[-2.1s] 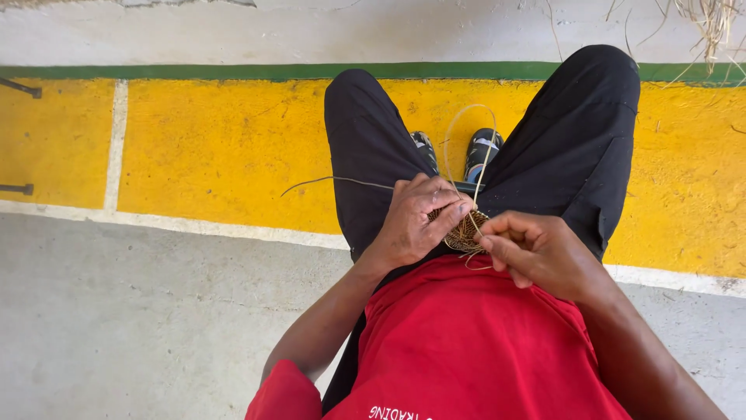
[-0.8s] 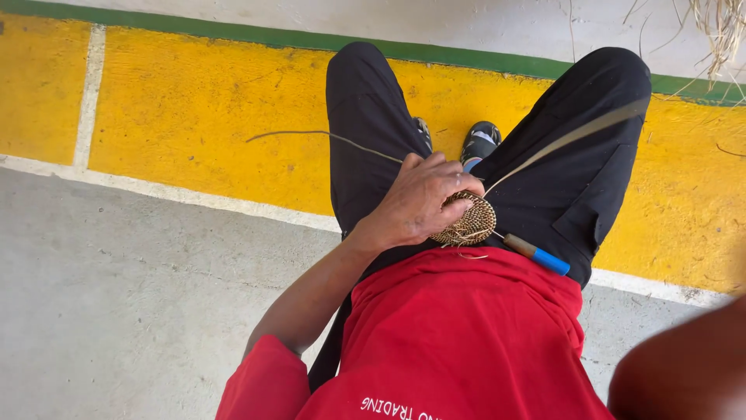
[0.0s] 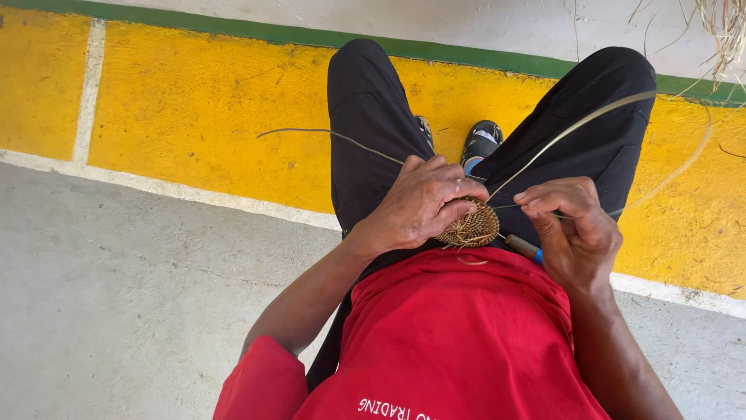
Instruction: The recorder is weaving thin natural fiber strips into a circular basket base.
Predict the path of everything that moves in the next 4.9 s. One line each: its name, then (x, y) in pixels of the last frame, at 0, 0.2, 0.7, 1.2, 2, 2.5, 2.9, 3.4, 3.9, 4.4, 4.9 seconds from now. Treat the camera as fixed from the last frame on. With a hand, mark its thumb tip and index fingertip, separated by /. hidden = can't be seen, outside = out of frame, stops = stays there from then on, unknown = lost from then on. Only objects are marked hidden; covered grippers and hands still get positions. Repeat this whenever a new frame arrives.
round woven basket base: (469, 222) (466, 226) (460, 232) (466, 238) (467, 230) (471, 235) (473, 232) (483, 233) (474, 222) (474, 224) (468, 230)
thin pale fiber strip: (647, 96) (635, 61) (587, 324) (516, 150) (511, 153) (493, 291) (542, 202) (598, 136) (600, 95) (653, 94) (629, 150)
left hand: (475, 213)/(485, 201) (478, 213)/(484, 200) (459, 221)/(481, 205) (459, 232)/(462, 225) (468, 221)/(485, 216) (466, 226)/(487, 219) (468, 217)/(487, 213) (477, 222)/(496, 222) (470, 202)/(485, 202) (471, 208)/(491, 200) (469, 211)/(489, 205)
right hand: (521, 210)/(529, 205) (493, 218)/(503, 209) (489, 216)/(485, 205) (568, 108)/(563, 117) (479, 234)/(491, 239) (524, 158)/(521, 179) (492, 196)/(484, 190) (666, 75)/(667, 132) (692, 168)/(715, 146) (512, 219)/(512, 212) (494, 227)/(491, 213)

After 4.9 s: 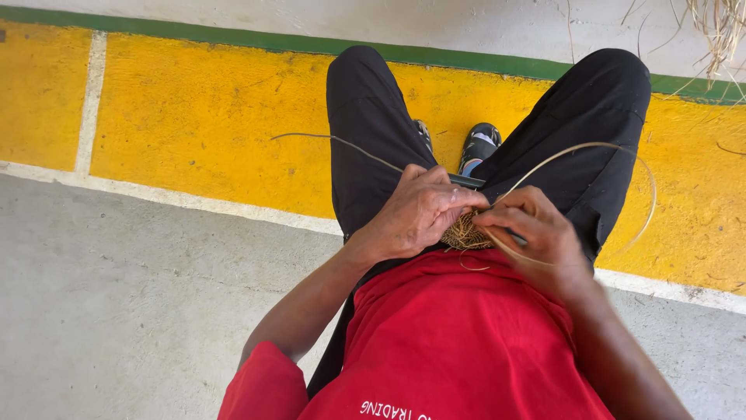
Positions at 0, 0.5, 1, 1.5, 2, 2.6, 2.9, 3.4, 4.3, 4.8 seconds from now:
round woven basket base: (466, 231) (471, 239) (476, 234) (475, 230) (483, 231) (475, 227) (473, 221) (472, 221) (466, 223) (453, 235)
thin pale fiber strip: (624, 149) (503, 346) (495, 309) (540, 256) (561, 133) (597, 89) (617, 63) (616, 74) (626, 116) (564, 297)
left hand: (466, 213)/(487, 206) (461, 228)/(483, 225) (466, 223)/(485, 220) (464, 218)/(485, 213) (474, 222)/(492, 216) (470, 206)/(482, 209) (471, 198)/(482, 195) (460, 199)/(482, 192) (464, 200)/(486, 187) (448, 224)/(459, 203)
right hand: (492, 228)/(488, 214) (479, 213)/(478, 207) (487, 195)/(485, 200) (494, 188)/(483, 181) (599, 70)/(583, 118) unknown

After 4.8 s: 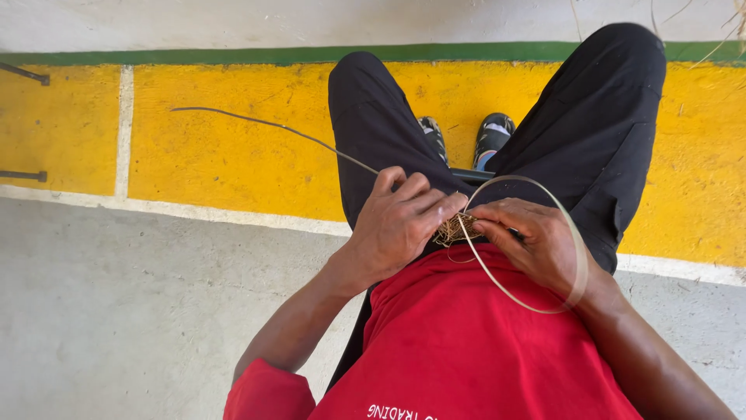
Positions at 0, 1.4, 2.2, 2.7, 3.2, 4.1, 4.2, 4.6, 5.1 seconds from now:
round woven basket base: (457, 229) (458, 244) (464, 225) (458, 225) (451, 222) (468, 220) (469, 222) (469, 217) (463, 218)
thin pale fiber strip: (577, 286) (588, 333) (557, 162) (508, 157) (473, 138) (518, 206) (494, 193) (486, 50) (554, 95)
left hand: (451, 218)/(459, 196) (438, 242)/(446, 238) (465, 203)/(462, 199) (460, 202)/(461, 198) (453, 201)/(469, 189) (467, 198)/(479, 193) (467, 201)/(481, 195) (466, 197)/(478, 193) (462, 188)/(470, 185)
right hand: (480, 229)/(477, 210) (483, 255)/(474, 239) (512, 144)/(509, 145) (479, 173)/(476, 189) (472, 212)/(484, 219) (479, 173)/(476, 176) (481, 162)/(488, 173) (498, 51)/(519, 75) (738, 34)/(732, 43)

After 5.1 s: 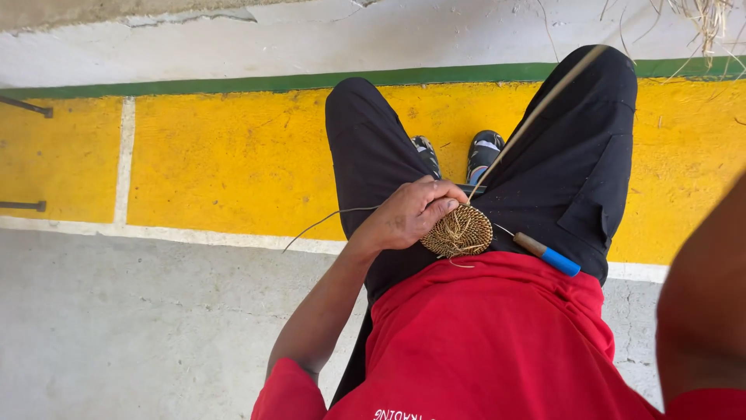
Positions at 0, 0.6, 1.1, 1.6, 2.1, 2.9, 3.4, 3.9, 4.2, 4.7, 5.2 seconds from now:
thin pale fiber strip: (536, 113) (544, 83) (539, 85) (522, 326) (463, 165) (577, 182) (453, 118) (487, 87) (513, 64) (532, 77) (539, 260)
left hand: (455, 202)/(464, 199) (454, 204)/(465, 197) (452, 206)/(465, 199) (447, 222)/(468, 212) (456, 222)/(469, 214) (453, 206)/(465, 198) (459, 217)/(469, 207) (451, 203)/(463, 202) (456, 202)/(465, 193) (456, 204)/(465, 195) (452, 208)/(463, 197)
right hand: (696, 56)/(692, 63) (472, 221)/(474, 211) (468, 217)/(470, 207) (469, 212)/(460, 204) (508, 134)/(505, 124) (474, 177)/(464, 173) (475, 106)/(499, 127) unknown

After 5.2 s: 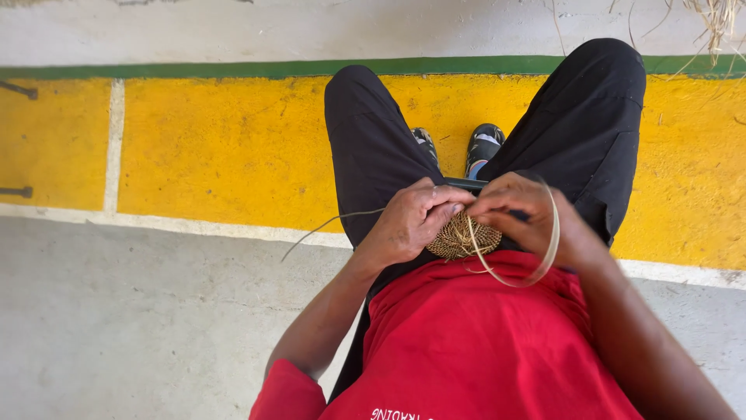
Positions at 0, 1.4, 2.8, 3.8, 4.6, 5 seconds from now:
round woven basket base: (464, 233) (475, 236) (471, 228) (480, 239) (476, 239) (471, 235)
thin pale fiber strip: (548, 262) (508, 191) (554, 73) (536, 306) (511, 226) (566, 213)
left hand: (460, 208)/(472, 196) (470, 212)/(479, 204) (468, 200)/(477, 193) (476, 218)/(490, 207) (476, 215)/(487, 209) (471, 213)/(483, 207)
right hand: (483, 211)/(477, 199) (489, 177)/(482, 172) (497, 208)/(498, 195) (503, 216)/(492, 203) (494, 187)/(502, 196) (502, 174)/(495, 173)

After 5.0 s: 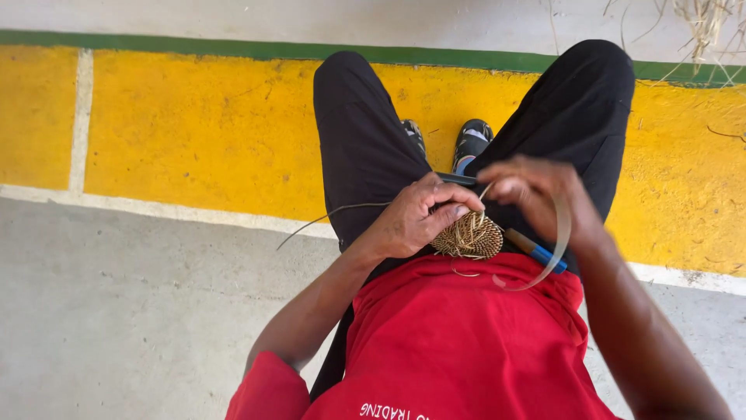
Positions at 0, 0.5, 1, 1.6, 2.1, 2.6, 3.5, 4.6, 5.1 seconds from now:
round woven basket base: (467, 234) (473, 239) (471, 236) (475, 237) (471, 236) (471, 238) (472, 249) (463, 216) (468, 223)
thin pale fiber strip: (562, 216) (458, 113) (502, 106) (566, 96) (586, 131) (592, 152) (596, 190) (520, 113) (527, 146)
blue-handled awl: (534, 250) (534, 250) (534, 250) (534, 250) (534, 250) (534, 250) hidden (507, 260) (503, 257)
left hand: (468, 213)/(479, 207) (473, 221)/(484, 217) (474, 205)/(482, 204) (479, 210)/(489, 203) (476, 213)/(490, 203) (477, 218)/(491, 207) (472, 238)/(490, 222) (462, 219)/(449, 204) (467, 232)/(451, 227)
right hand: (500, 174)/(493, 173) (488, 113)/(511, 135) unknown

